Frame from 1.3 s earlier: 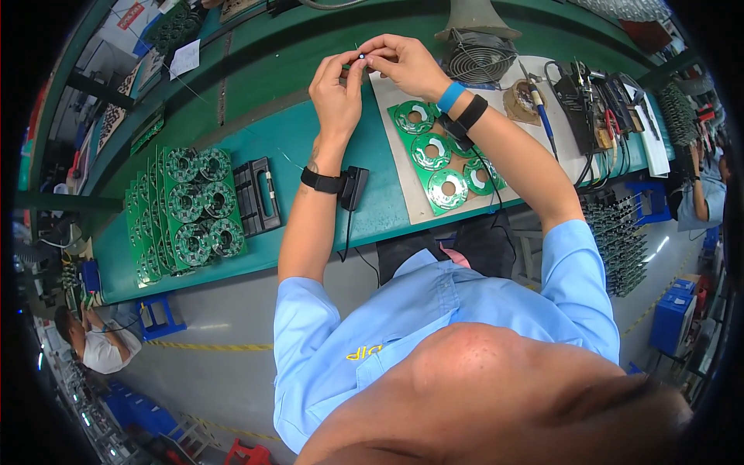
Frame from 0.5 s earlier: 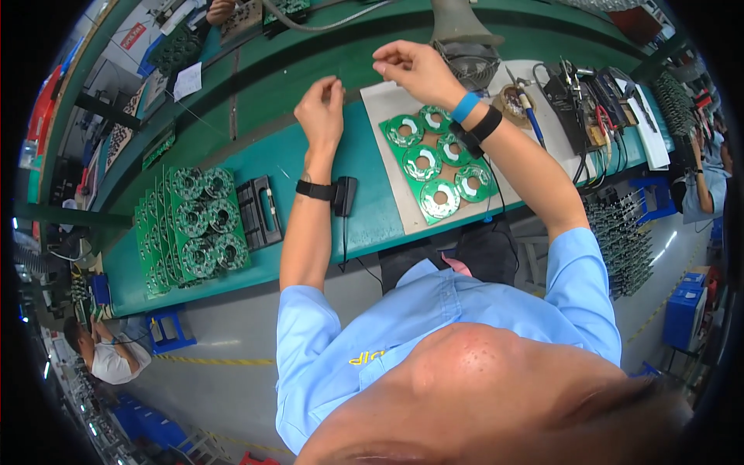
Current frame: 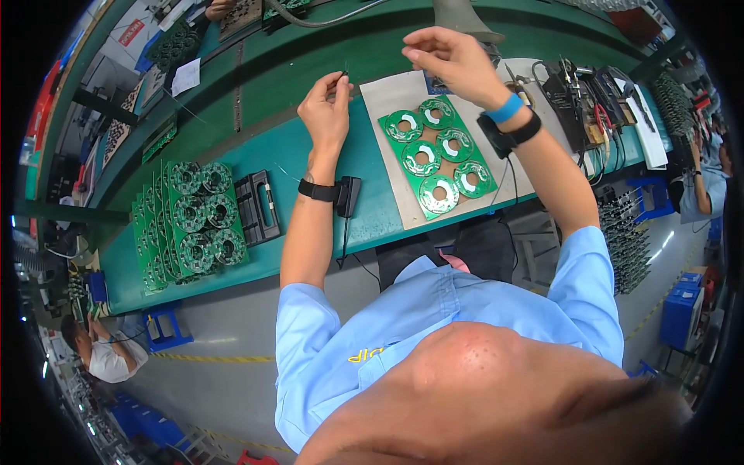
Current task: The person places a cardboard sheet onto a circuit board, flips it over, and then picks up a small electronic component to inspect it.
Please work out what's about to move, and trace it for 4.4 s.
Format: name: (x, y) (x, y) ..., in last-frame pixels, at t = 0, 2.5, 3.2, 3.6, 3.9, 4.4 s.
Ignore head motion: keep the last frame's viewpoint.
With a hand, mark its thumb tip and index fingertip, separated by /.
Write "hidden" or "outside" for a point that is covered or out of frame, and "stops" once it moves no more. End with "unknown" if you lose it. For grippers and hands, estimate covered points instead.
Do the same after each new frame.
small black capacitor with wire leads: (345, 74) (330, 81) (353, 84) (376, 97) stops
left hand: (344, 78)/(341, 74) (326, 83)/(331, 84) (341, 86)/(353, 84) (363, 90)/(380, 94) (368, 94)/(385, 91) (376, 100)/(383, 85)
right hand: (412, 56)/(408, 43) (501, 162)/(498, 157) stops

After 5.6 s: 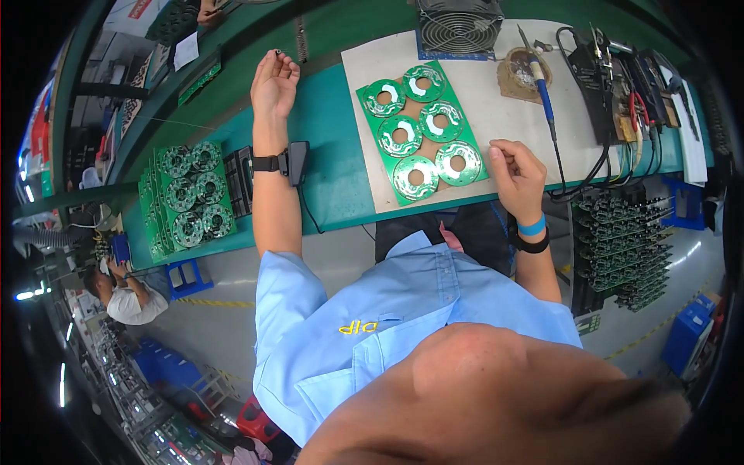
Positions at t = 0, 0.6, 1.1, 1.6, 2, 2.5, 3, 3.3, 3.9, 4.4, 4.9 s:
small black capacitor with wire leads: (279, 52) (358, 70) (374, 86) (369, 83) (362, 77) (347, 62) (351, 62) (351, 61) (342, 97) (340, 113) (316, 97)
left hand: (268, 56)/(274, 53) (348, 68)/(357, 71) (362, 83)/(371, 81) (357, 82)/(368, 77) (355, 80)/(362, 74) (344, 64)/(345, 59) (347, 63)/(348, 56) (347, 64)/(347, 58) (334, 104)/(337, 93) (334, 121)/(335, 109) (309, 104)/(309, 95)
right hand: (494, 150)/(493, 145) (496, 148)/(493, 142) (495, 146)/(495, 140) (495, 146)/(494, 141) (495, 147)/(494, 141) (493, 149)/(492, 144) (493, 150)/(492, 145) (493, 149)/(492, 144) (384, 144)/(367, 105) (371, 156)/(356, 114) (407, 147)/(393, 106)

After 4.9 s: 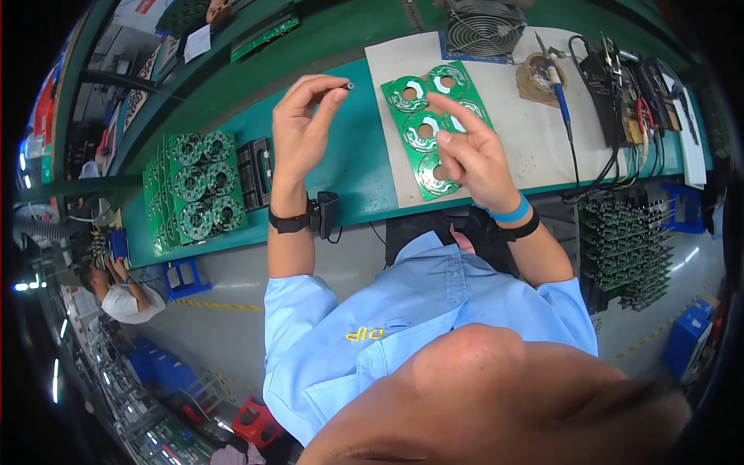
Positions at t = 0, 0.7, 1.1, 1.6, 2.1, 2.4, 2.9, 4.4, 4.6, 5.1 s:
small black capacitor with wire leads: (349, 86) (339, 132) (329, 140) (328, 139) (333, 130) (335, 138) (299, 52) hidden hidden hidden
left hand: (341, 92)/(341, 84) (333, 138)/(333, 129) (325, 145)/(325, 136) (322, 146)/(321, 138) (324, 134)/(323, 124) (331, 142)/(331, 132) (290, 57)/(293, 50) outside outside outside
right hand: (439, 141)/(425, 101) (363, 173)/(350, 130) (357, 178)/(344, 137) (357, 179)/(344, 139) (368, 184)/(357, 134) (363, 183)/(350, 135) (393, 175)/(386, 124) (533, 173)/(541, 158) (530, 170)/(538, 155) (532, 178)/(540, 165)

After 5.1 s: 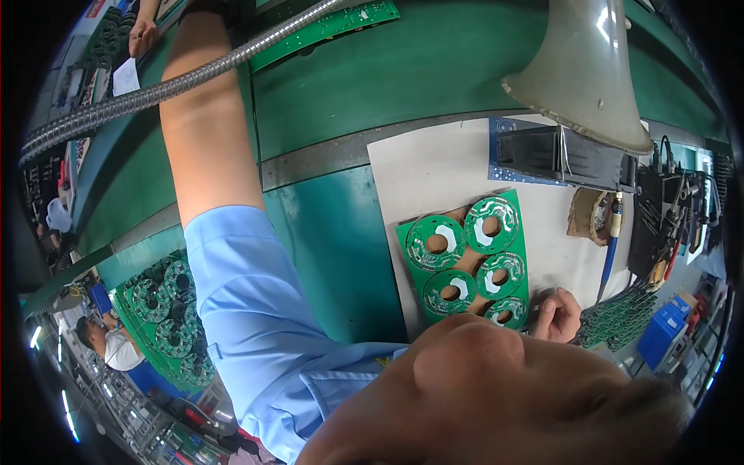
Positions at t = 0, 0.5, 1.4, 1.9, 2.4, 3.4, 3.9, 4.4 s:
left hand: outside outside outside outside (244, 26)/(235, 26) (283, 71)/(275, 67) (275, 77)/(267, 71) (274, 84)/(269, 81)
right hand: (547, 300)/(558, 288) (547, 298)/(557, 288) (546, 295)/(558, 287) (544, 288)/(556, 278) (549, 276)/(563, 262) (562, 266)/(576, 251) (544, 274)/(559, 263) (539, 281)/(553, 273)

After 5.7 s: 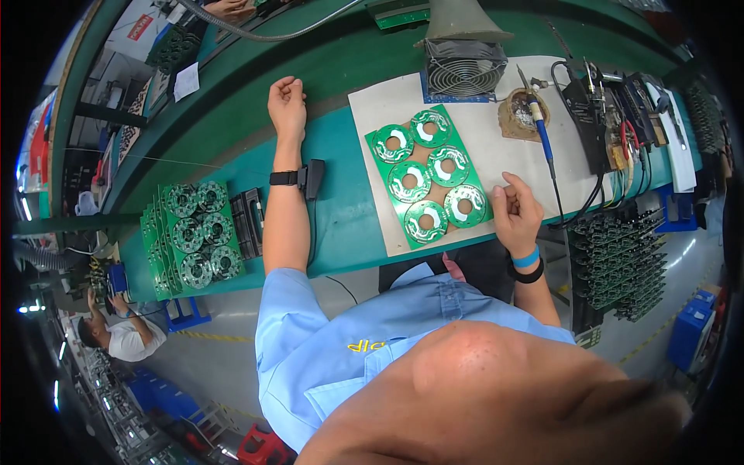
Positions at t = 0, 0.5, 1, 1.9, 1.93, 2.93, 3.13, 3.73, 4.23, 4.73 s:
right hand: (497, 190)/(503, 175) (501, 186)/(507, 171) (500, 187)/(506, 172) (454, 150)/(448, 126) (453, 149)/(446, 127) (476, 179)/(470, 161) (519, 174)/(508, 167) (494, 176)/(491, 172) (492, 178)/(490, 175) (488, 181)/(486, 178)

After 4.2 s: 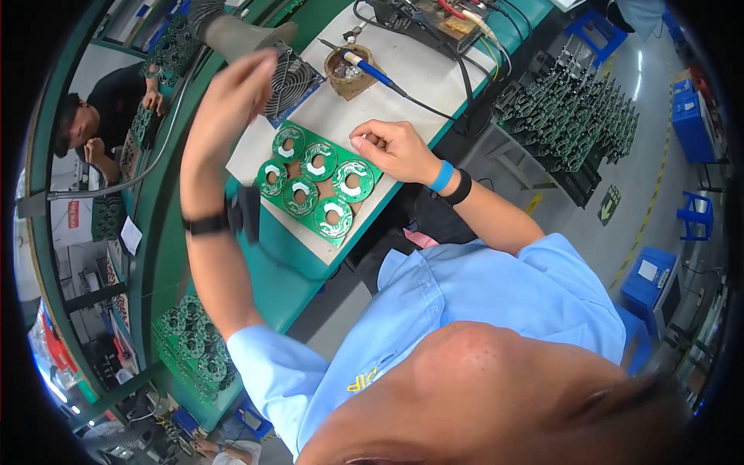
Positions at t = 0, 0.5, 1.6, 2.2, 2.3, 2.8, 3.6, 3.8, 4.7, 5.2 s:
left hand: (271, 62)/(279, 58) (246, 201)/(245, 192) (252, 192)/(247, 187) (256, 194)/(251, 190) stops
right hand: (357, 142)/(357, 140) (356, 147)/(356, 145) (367, 127)/(365, 124) (365, 131)/(364, 128) (365, 133)/(364, 130) (363, 137)/(363, 135) stops

